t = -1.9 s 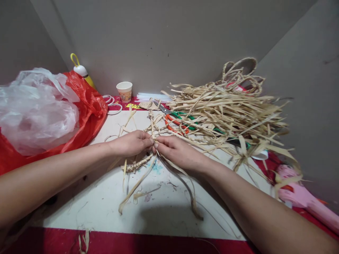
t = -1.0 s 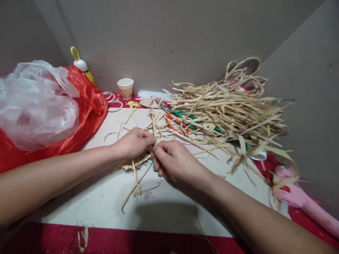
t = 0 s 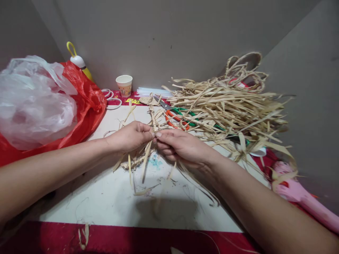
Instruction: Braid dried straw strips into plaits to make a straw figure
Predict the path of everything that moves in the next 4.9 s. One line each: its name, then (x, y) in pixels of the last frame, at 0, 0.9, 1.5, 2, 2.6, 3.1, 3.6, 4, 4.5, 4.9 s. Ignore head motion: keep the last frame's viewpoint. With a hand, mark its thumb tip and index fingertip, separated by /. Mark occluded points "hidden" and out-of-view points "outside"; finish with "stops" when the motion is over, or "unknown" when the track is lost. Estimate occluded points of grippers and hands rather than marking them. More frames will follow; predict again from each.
left hand: (157, 135)/(154, 144) (153, 145)/(151, 152) (155, 147)/(160, 150) (161, 151)/(158, 137) (145, 136)/(147, 133) (152, 139)/(153, 148) (157, 144)/(153, 152) (156, 143)/(149, 148) (155, 143)/(151, 152) (156, 144)/(151, 149)
right hand: (152, 135)/(161, 144) (151, 142)/(157, 149) (152, 140)/(165, 146) (155, 138)/(162, 143) (156, 141)/(156, 145) (154, 144)/(157, 149) (152, 147)/(156, 152) (157, 145)/(165, 150) (152, 152)/(151, 157) (151, 154)/(153, 167)

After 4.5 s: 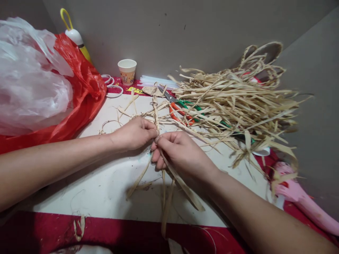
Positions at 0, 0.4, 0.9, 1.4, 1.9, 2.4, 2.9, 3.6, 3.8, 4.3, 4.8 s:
braided straw figure with loose strands: (157, 127) (158, 127) (153, 120) (157, 126) (156, 126) (156, 126) (154, 129) (156, 127) stops
left hand: (159, 136)/(154, 145) (160, 136)/(155, 142) (155, 127)/(152, 134) (158, 138)/(154, 144) (152, 137)/(151, 147) (152, 139)/(146, 145) (151, 153)/(150, 148) (147, 131)/(150, 133) (156, 135)/(157, 142) (154, 138)/(153, 145) (152, 166)/(143, 164)
right hand: (154, 145)/(153, 150) (153, 147)/(154, 161) (168, 122)/(166, 121) (158, 140)/(161, 145) (155, 139)/(169, 143) (156, 141)/(163, 145) (151, 138)/(164, 147) (155, 138)/(159, 143) (155, 137)/(160, 144) (156, 138)/(162, 144) (158, 137)/(166, 143)

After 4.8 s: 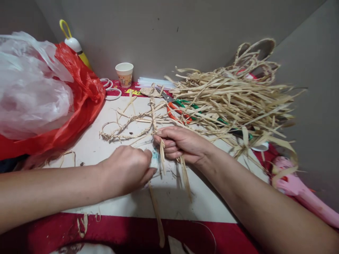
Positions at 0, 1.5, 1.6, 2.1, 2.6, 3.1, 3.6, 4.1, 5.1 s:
left hand: (150, 164)/(142, 163) (154, 134)/(153, 134) (153, 135)/(152, 132) (151, 139)/(151, 139) (153, 139)/(153, 139) (155, 140)/(152, 143) (152, 139)/(151, 142) (156, 136)/(153, 136) (150, 136)/(147, 134)
right hand: (154, 137)/(162, 142) (154, 136)/(160, 142) (154, 137)/(161, 142) (152, 137)/(160, 144) (152, 137)/(157, 145) (156, 142)/(157, 150) (151, 144)/(150, 152) (152, 146)/(156, 161) (159, 128)/(163, 136)

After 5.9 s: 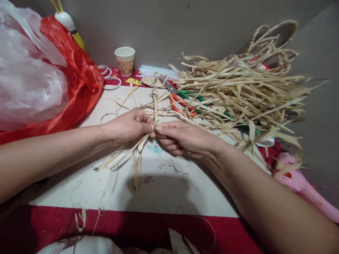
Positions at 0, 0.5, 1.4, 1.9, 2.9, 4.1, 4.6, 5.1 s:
left hand: (156, 130)/(155, 133) (158, 129)/(156, 130) (153, 134)/(157, 137) (150, 137)/(157, 141) (139, 124)/(139, 123) (159, 133)/(154, 140) (157, 135)/(154, 143) (156, 136)/(149, 141)
right hand: (153, 128)/(159, 138) (155, 129)/(170, 137) (151, 133)/(157, 142) (151, 130)/(163, 141) (151, 132)/(152, 140) (156, 139)/(166, 146) (157, 135)/(158, 144) (154, 142)/(159, 151)

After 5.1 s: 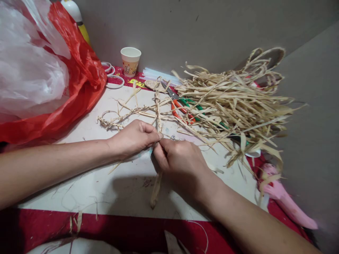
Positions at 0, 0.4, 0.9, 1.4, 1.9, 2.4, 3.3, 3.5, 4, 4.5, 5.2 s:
braided straw figure with loose strands: (159, 126) (159, 124) (162, 125) (161, 127) (158, 128) (162, 136) (160, 127) stops
left hand: (161, 141)/(154, 145) (164, 138)/(155, 142) (166, 142)/(163, 147) (159, 140)/(151, 149) (147, 160)/(150, 160) (156, 129)/(151, 136) (158, 138)/(156, 149) (160, 142)/(160, 151) (162, 141)/(151, 147) (161, 141)/(157, 150) (165, 141)/(162, 149)
right hand: (157, 146)/(160, 155) (174, 133)/(182, 154) (161, 135)/(172, 152) (160, 142)/(168, 152) (157, 140)/(174, 154) (158, 140)/(160, 149) (159, 143)/(160, 153) (161, 144)/(159, 153) (164, 141)/(174, 152) (161, 144)/(164, 154) unknown

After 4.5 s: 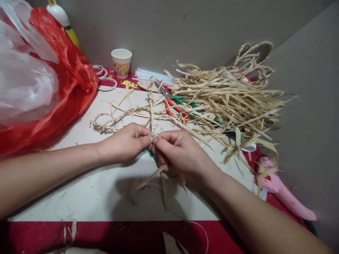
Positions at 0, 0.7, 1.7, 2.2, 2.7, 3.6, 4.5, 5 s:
braided straw figure with loose strands: (153, 127) (153, 127) (154, 127) (152, 129) (151, 109) (152, 128) stops
left hand: (154, 142)/(150, 151) (158, 142)/(155, 150) (153, 142)/(147, 153) (140, 155)/(142, 158) unknown

